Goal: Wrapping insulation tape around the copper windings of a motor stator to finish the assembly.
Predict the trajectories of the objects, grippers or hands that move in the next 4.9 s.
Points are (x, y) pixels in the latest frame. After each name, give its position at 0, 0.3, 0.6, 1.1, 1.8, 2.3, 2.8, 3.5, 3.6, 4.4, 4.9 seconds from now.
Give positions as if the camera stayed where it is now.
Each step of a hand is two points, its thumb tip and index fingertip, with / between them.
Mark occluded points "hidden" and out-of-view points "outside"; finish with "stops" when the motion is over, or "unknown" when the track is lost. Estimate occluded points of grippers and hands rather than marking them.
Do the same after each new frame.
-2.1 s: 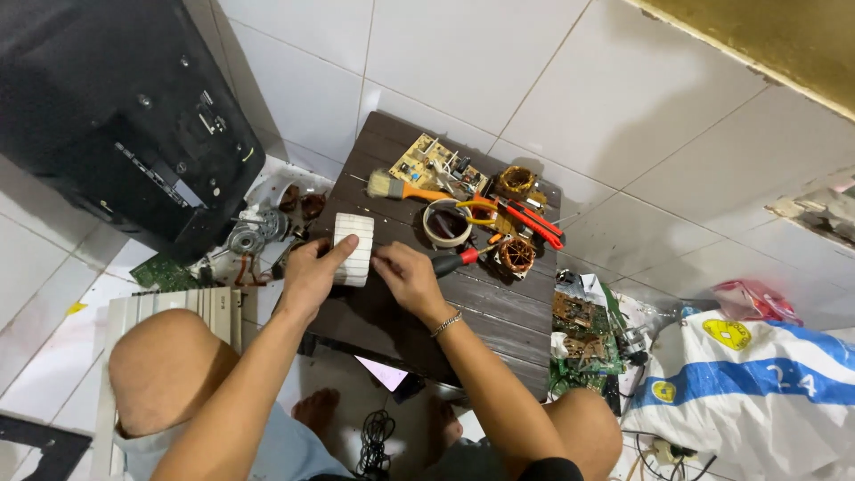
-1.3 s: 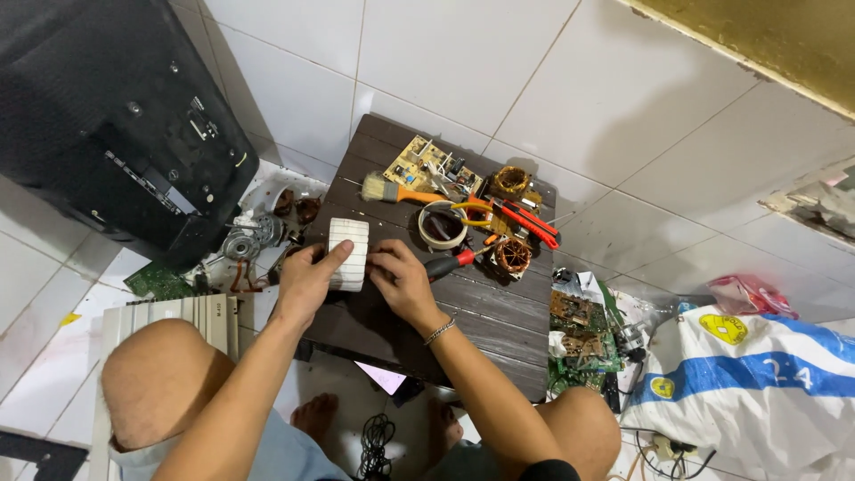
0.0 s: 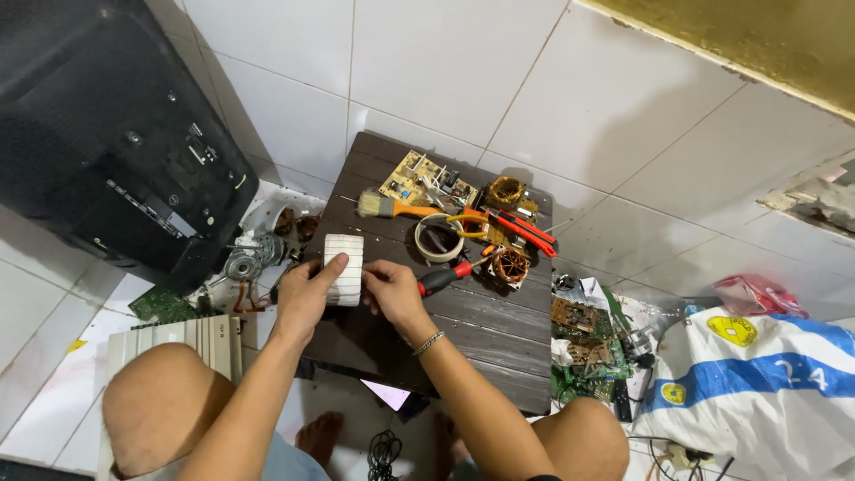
white-wrapped copper motor stator: (342, 270) (340, 270) (337, 271) (343, 266) (348, 269) (347, 269) (353, 260) (372, 248) (365, 240) (368, 232) (368, 232)
roll of cream masking tape: (438, 239) (438, 239) (438, 239) (438, 239) (438, 239) (438, 239) (438, 239) (438, 239) (441, 238) (440, 217) (422, 220)
left hand: (351, 257)/(340, 271) (349, 256)/(338, 270) (347, 258)/(334, 271) (349, 257)/(336, 266) (355, 257)/(342, 283) (353, 256)/(342, 285) (354, 248)/(346, 264) (364, 239)/(360, 248) (365, 239)/(348, 235) (424, 244)/(428, 218) (424, 248)/(425, 221)
right hand: (363, 276)/(358, 274) (366, 278)/(357, 281) (365, 290)/(358, 281) (367, 277)/(361, 278) (370, 279)/(362, 278) (367, 273)/(365, 276) (407, 274)/(399, 250) (459, 275)/(447, 256) (444, 261)/(446, 244) (460, 206)/(453, 216) (431, 233)/(431, 204)

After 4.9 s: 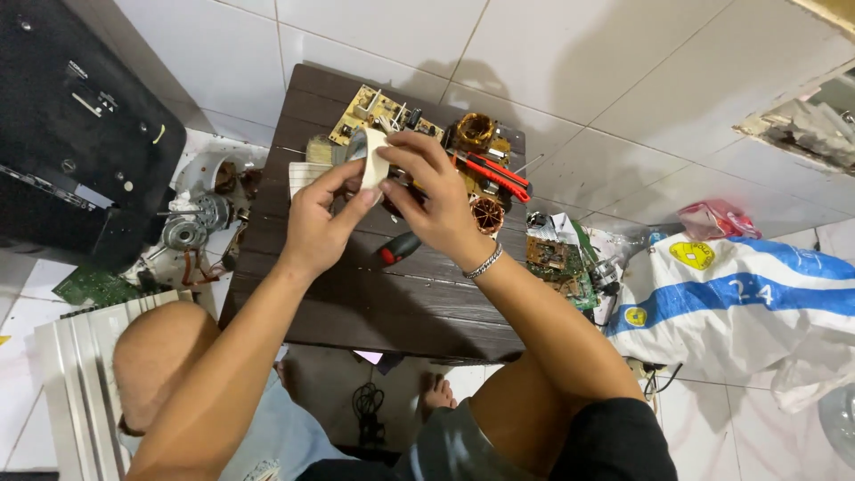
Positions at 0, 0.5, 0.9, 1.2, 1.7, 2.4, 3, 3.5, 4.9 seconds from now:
roll of cream masking tape: (369, 164) (377, 196) (368, 205) (369, 212) (367, 216) (371, 214) (370, 246) (316, 286) (310, 270)
left hand: (376, 197)/(373, 165) (370, 206)/(376, 185) (370, 211)/(376, 196) (371, 219)/(378, 211) (376, 223)/(377, 213) (362, 191)/(371, 183) (401, 268)/(375, 202) (297, 262)/(342, 245) (312, 260)/(313, 252)
right hand: (382, 179)/(376, 145) (397, 180)/(379, 173) (390, 198)/(387, 190) (393, 200)/(392, 196) (393, 207)/(392, 199) (395, 201)/(393, 201) (382, 206)/(381, 200) (330, 186)/(336, 160) (290, 147)/(291, 145)

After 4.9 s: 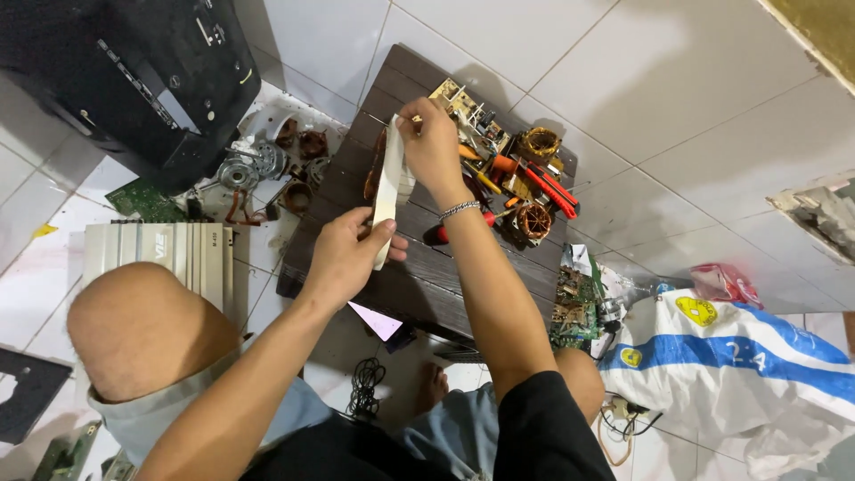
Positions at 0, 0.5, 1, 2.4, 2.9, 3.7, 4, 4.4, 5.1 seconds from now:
white-wrapped copper motor stator: (391, 163) (391, 163) (391, 163) (391, 163) (388, 161) (395, 152) (392, 149) (398, 147) (399, 145)
roll of cream masking tape: (383, 237) (381, 236) (381, 235) (378, 231) (381, 221) (390, 212) (390, 212) (385, 201) (430, 166)
left hand: (397, 226)/(394, 221) (392, 228)/(391, 224) (396, 228)/(393, 221) (384, 229)/(379, 217) (372, 217)/(365, 203) (390, 210)/(386, 104) (379, 198)/(379, 109) (392, 189)/(387, 108) (391, 135)/(378, 100)
right hand: (400, 122)/(401, 120) (401, 122)/(402, 120) (399, 122)/(402, 120) (390, 129)/(380, 114) (389, 115)/(378, 116) (410, 104)/(414, 82) (421, 108)/(429, 90) (375, 208)/(395, 177) (460, 182)/(443, 179)

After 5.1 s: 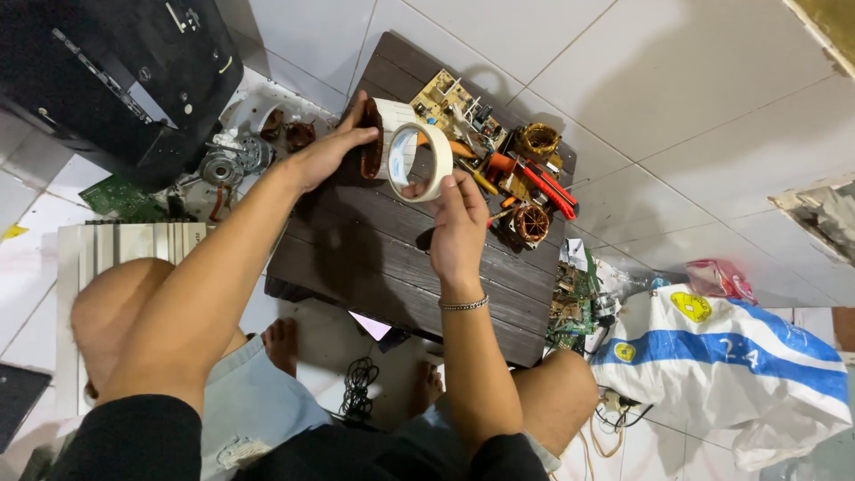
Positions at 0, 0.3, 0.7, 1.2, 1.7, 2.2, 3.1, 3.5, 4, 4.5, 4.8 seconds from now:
white-wrapped copper motor stator: (387, 138) (385, 133) (385, 134) (387, 135) (383, 133) (374, 127) (376, 127) (377, 131) (374, 125) stops
roll of cream masking tape: (419, 162) (407, 170) (390, 182) (391, 188) (388, 189) (385, 175) (387, 180) (393, 188) (386, 199) (381, 202) (380, 201)
left hand: (378, 129)/(364, 91) (371, 138)/(368, 87) (370, 123)/(369, 89) (365, 115)/(371, 89) (347, 187)/(358, 88) (360, 180)/(359, 88) (355, 177)/(360, 90) (366, 180)/(356, 92) (364, 171)/(342, 85) (358, 176)/(344, 83) (347, 151)/(336, 70)
right hand: (451, 179)/(433, 175) (433, 189)/(417, 186) (402, 202)/(388, 200) (407, 209)/(389, 207) (410, 211)/(392, 212) (402, 196)/(392, 185) (397, 200)/(396, 177) (403, 194)/(409, 162) (388, 187)/(383, 163) (385, 189)/(374, 160) (384, 188)/(373, 160)

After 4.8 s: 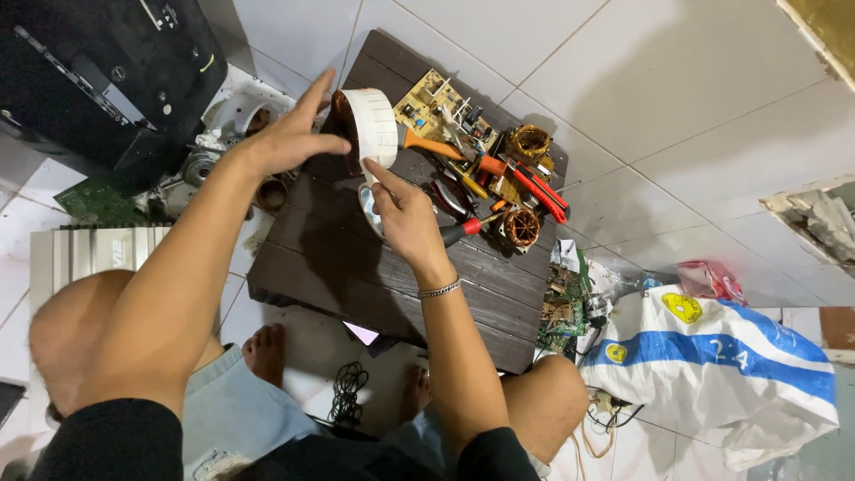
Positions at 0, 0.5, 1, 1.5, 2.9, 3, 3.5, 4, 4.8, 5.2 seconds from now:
white-wrapped copper motor stator: (367, 128) (364, 121) (361, 110) (363, 104) (345, 108) (341, 107) (336, 104) (339, 105) (324, 109) (315, 108)
roll of cream masking tape: (374, 206) (366, 188) (361, 180) (364, 177) (363, 187) (357, 184) (355, 184) (358, 183) (351, 183) (352, 179)
left hand: (341, 154)/(330, 71) (357, 104)/(366, 81) (340, 74)/(354, 68) (342, 51)/(352, 70) (335, 82)/(323, 92) (326, 77)/(329, 92) (323, 76)/(293, 65) (333, 92)/(312, 75) (294, 71)/(319, 82) (280, 69)/(313, 85)
right hand: (378, 193)/(368, 164) (369, 171)/(360, 145) (364, 171)/(362, 141) (365, 166)/(359, 129) (361, 168)/(353, 134) (357, 166)/(348, 128) (357, 165)/(347, 127) (360, 166)/(349, 129) (352, 168)/(343, 142) (342, 176)/(328, 140)

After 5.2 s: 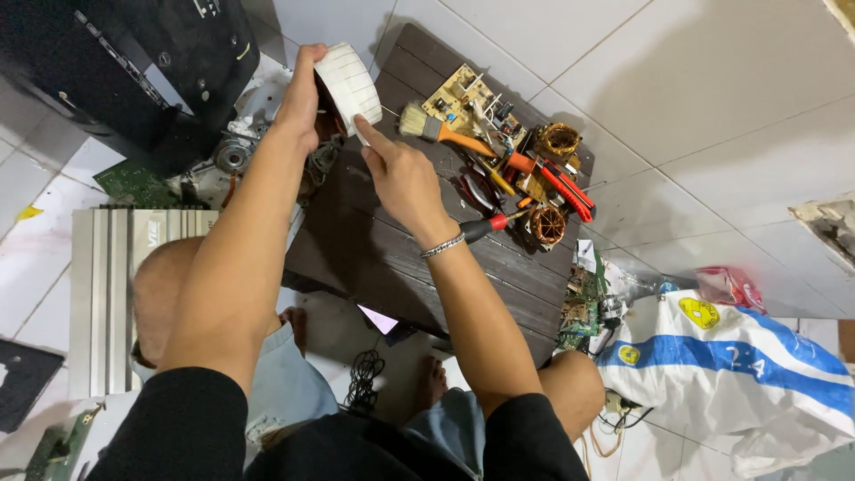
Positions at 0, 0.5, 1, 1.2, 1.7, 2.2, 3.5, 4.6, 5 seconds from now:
white-wrapped copper motor stator: (346, 88) (339, 91) (350, 74) (376, 65) (462, 84) (528, 131) (529, 198) (524, 269) (528, 274)
roll of cream masking tape: (382, 159) (383, 153) (385, 146) (417, 147) (520, 186) (568, 196) (593, 236) (568, 222) (578, 204)
left hand: (316, 47)/(345, 65) (291, 44)/(332, 62) (334, 53)/(348, 57) (346, 37)/(372, 47) (430, 50)/(480, 74) (504, 94)/(540, 105) (508, 160)/(540, 171) (528, 234)/(525, 246) (534, 284)/(524, 233)
right hand: (371, 156)/(360, 120) (360, 151)/(353, 117) (387, 153)/(379, 115) (417, 152)/(413, 114) (506, 181)/(512, 169) (550, 205)/(564, 201) (578, 251)/(581, 248) (578, 241)/(557, 205) (606, 200)/(581, 182)

